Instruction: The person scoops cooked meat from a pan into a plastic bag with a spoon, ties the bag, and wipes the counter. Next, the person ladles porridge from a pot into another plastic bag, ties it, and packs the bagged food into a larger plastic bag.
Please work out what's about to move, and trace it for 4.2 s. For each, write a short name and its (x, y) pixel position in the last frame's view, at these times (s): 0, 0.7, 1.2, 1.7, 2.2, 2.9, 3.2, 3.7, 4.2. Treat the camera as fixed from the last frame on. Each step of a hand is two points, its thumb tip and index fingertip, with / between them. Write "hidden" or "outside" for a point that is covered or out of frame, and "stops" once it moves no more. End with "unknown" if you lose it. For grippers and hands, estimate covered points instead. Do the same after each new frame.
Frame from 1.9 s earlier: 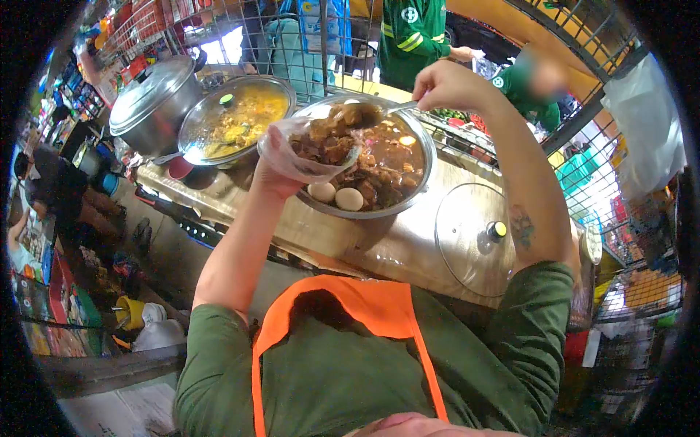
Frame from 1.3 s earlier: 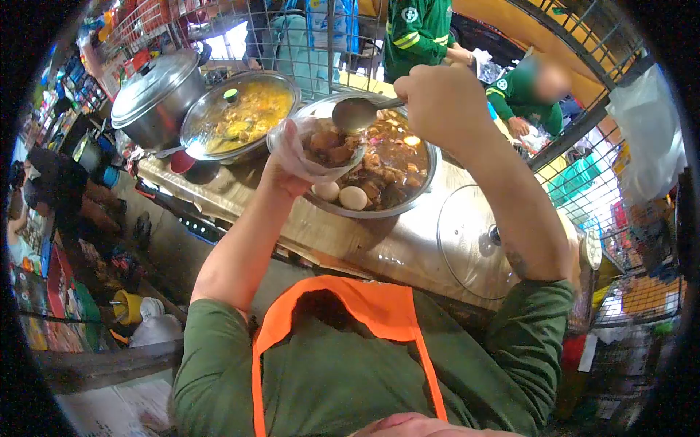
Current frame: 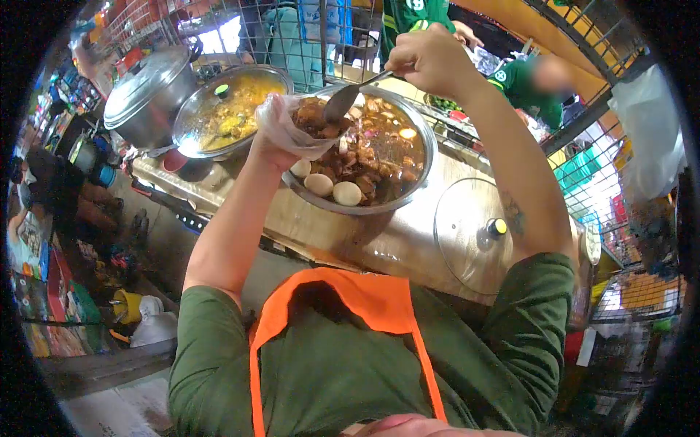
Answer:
metal serving spoon: (357, 90) (352, 91) (408, 98) (404, 109) (388, 108) (381, 93) (329, 86) (406, 142) (400, 107)
small clear plastic food bag: (302, 125) (292, 116) (277, 117) (274, 125) (277, 125) (288, 125) (302, 125) (299, 125) (317, 123)
small pale green bowl: (308, 128) (297, 118) (282, 120) (279, 128) (284, 128) (295, 128) (309, 128) (306, 128) (324, 127)
left hand: (277, 89)/(325, 98) (297, 92)/(321, 98) (233, 91)/(296, 92) (224, 102)/(292, 100) (230, 100)/(294, 99) (245, 99)/(306, 102) (261, 92)/(322, 96) (272, 91)/(319, 98) (284, 88)/(328, 98)
right hand: (399, 73)/(399, 71) (400, 73)/(397, 74) (430, 95)/(432, 97) (422, 108)/(418, 106) (411, 109)/(405, 105) (415, 100)/(412, 93) (375, 88)/(370, 85) (438, 135)/(437, 132) (437, 118)/(436, 112)

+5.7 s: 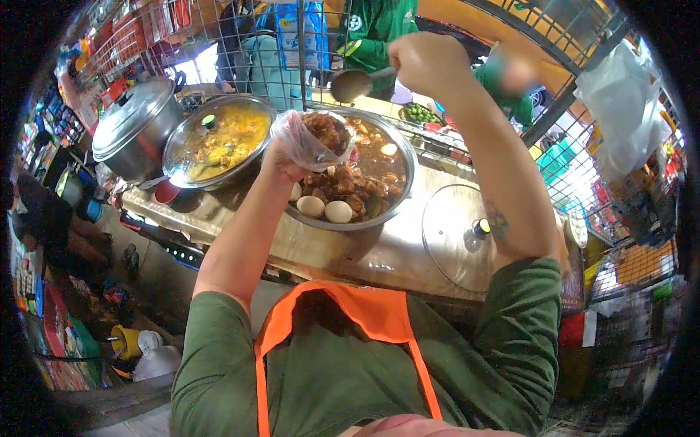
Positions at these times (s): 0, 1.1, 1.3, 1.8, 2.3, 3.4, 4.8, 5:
metal serving spoon: (367, 79) (396, 113) (392, 172) (407, 193) stops
small clear plastic food bag: (313, 139) (315, 134) (313, 132) (321, 123) (314, 135) (338, 143) (234, 200) (241, 199)
small pale green bowl: (318, 142) (321, 137) (320, 135) (330, 127) (321, 138) (332, 160) (249, 215) (249, 215)
left hand: (294, 106)/(335, 117) (295, 107)/(326, 114) (293, 107)/(323, 113) (297, 90)/(334, 100) (285, 106)/(319, 111) (303, 116)/(331, 122) (220, 169)/(225, 160) (240, 180)/(240, 163)
right hand: (400, 72)/(401, 72) (426, 110)/(428, 113) (416, 180)/(416, 178) (335, 173)/(327, 174) (335, 164)/(337, 169) (377, 97)/(381, 96) (231, 164)/(240, 153) (239, 174)/(244, 139)

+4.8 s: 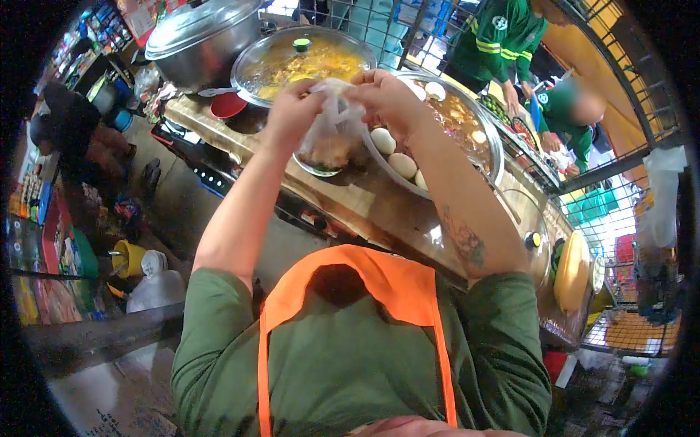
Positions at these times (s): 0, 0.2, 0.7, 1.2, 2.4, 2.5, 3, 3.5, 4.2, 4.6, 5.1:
metal serving spoon: (504, 188) (504, 188) (504, 188) (504, 188) (504, 188) (504, 188) (504, 188) (505, 184) (501, 172) (500, 182) (476, 146)
small clear plastic food bag: (329, 133) (340, 135) (340, 127) (334, 148) (527, 226) (523, 239) (485, 252) (470, 249) (458, 249) (460, 248) (468, 249)
left hand: (323, 95)/(327, 88) (343, 114)/(345, 96) (346, 130)/(350, 126) (338, 131)/(336, 127) (543, 211)/(539, 212) (539, 224)/(535, 224) (486, 243)/(487, 239) (467, 237)/(471, 234) (451, 241)/(456, 237) (452, 238)/(455, 233) (459, 237)/(464, 231)
right hand: (346, 93)/(353, 85) (345, 108)/(360, 73) (349, 80)/(361, 45) (354, 112)/(329, 91) (542, 258)/(556, 257) (551, 259)/(564, 256) (520, 245)/(524, 234) (481, 195)/(497, 195) (490, 184)/(501, 183) (509, 180)/(524, 181) (499, 156)/(504, 137)

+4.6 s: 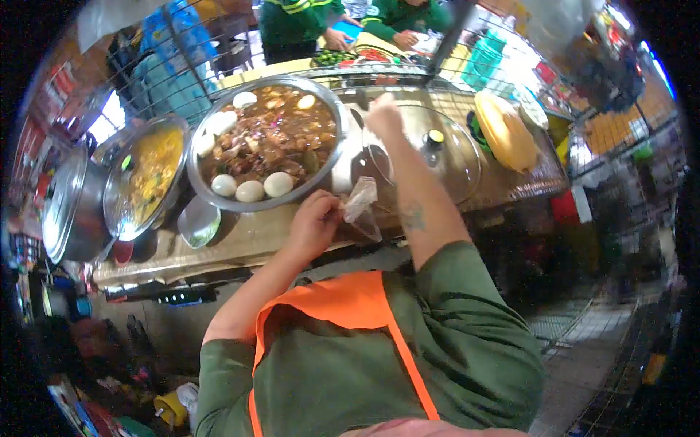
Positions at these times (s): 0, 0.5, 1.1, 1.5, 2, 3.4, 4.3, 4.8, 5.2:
metal serving spoon: (361, 118) (295, 119) (305, 130) (313, 139) stops
small clear plastic food bag: (360, 209) (369, 203) (343, 197) (330, 189) (318, 189) (364, 200) (343, 190) stops
glass lid with yellow knob: (425, 153) (425, 153) (425, 153) (425, 153) (425, 153) (425, 153) (425, 152) (410, 105) (261, 139)
left hand: (338, 212)/(335, 206) (344, 204)/(343, 197) (353, 197)/(358, 183) (349, 182)/(344, 167) (341, 181)/(333, 166) (358, 191)/(360, 185) (322, 212)/(316, 198) (273, 241)/(266, 236) (258, 250)/(251, 244)
right hand: (365, 110)/(381, 99) (313, 111)/(304, 90) (368, 192)/(370, 169) (367, 187)/(369, 163) (359, 195)/(362, 182) (376, 185)/(373, 178) (425, 133)/(428, 105) (409, 64)/(416, 24) (232, 112)/(216, 82)

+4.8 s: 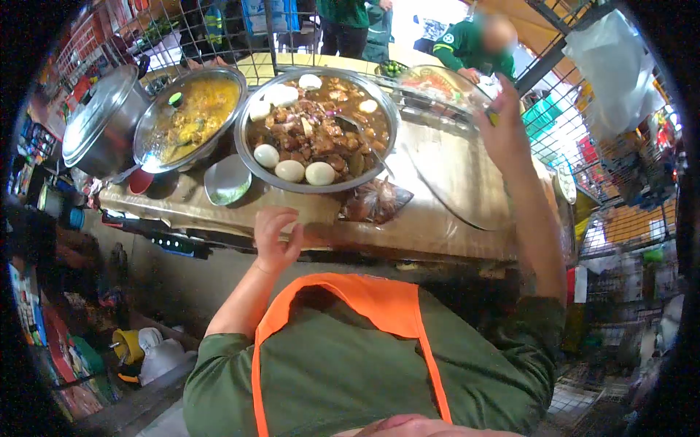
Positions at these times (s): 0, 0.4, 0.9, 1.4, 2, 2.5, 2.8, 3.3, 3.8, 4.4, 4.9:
small clear plastic food bag: (374, 202) (374, 202) (374, 202) (374, 202) (374, 202) (374, 202) (374, 202) (374, 202) (374, 202) (374, 202) (388, 200)
glass lid with yellow knob: (465, 144) (317, 126) (318, 127) (326, 128) stops
dark green cleaning rag: hidden hidden hidden hidden (548, 236) (542, 232) (550, 217) (542, 226) (521, 249) (458, 142) (424, 172)
left hand: (298, 225)/(294, 217) (281, 228)/(277, 220) (294, 252)/(297, 242) (483, 274)/(481, 256) (544, 268)/(556, 256) (537, 271)/(546, 255) (541, 270)/(549, 255) (552, 277)/(560, 267) (446, 237)/(446, 227) (383, 213)/(369, 194) (391, 205)/(386, 198)
right hand: (479, 109)/(498, 76) (302, 90)/(297, 56) (293, 114)/(304, 69) (585, 267)/(597, 273) (526, 258)/(526, 256) (536, 229)/(535, 226) (557, 219)/(553, 217) (580, 260)/(575, 256) (531, 228)/(530, 219) (438, 138)/(455, 127) (422, 186)/(406, 180)

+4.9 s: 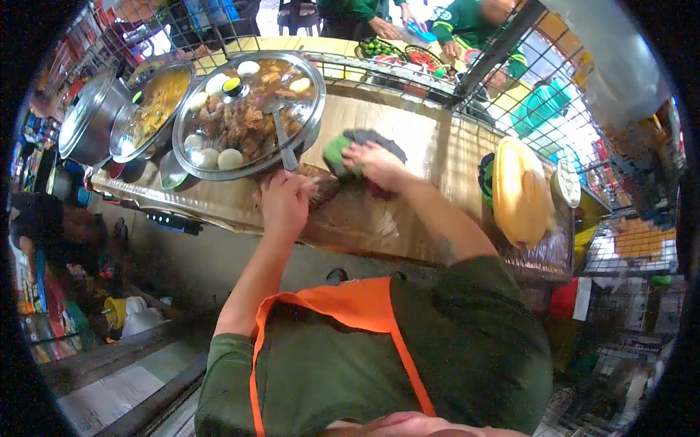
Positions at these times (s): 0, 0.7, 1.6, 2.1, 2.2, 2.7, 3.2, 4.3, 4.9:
small clear plastic food bag: (313, 186) (228, 276) (196, 210) (242, 201) (251, 199) hidden hidden (267, 223) (267, 223)
dark green cleaning rag: (363, 155) (365, 159) (311, 223) (498, 304) (486, 311) (529, 269) (557, 236) hidden hidden
large white plastic bag: (615, 60) (615, 60) hidden hidden hidden hidden hidden outside (577, 9)
left hand: (308, 192)/(304, 185) (207, 257)/(204, 251) (180, 188)/(176, 187) (244, 187)/(231, 187) (254, 185)/(241, 185) (337, 170)/(314, 173) (324, 194)/(294, 187) (214, 253)/(215, 255) (263, 286)/(259, 264)
right hand: (362, 171)/(346, 164) (382, 179)/(376, 163) (321, 236)/(309, 218) (515, 293)/(517, 290) (513, 300)/(513, 301) (530, 259)/(528, 265) (547, 251)/(544, 248) unknown

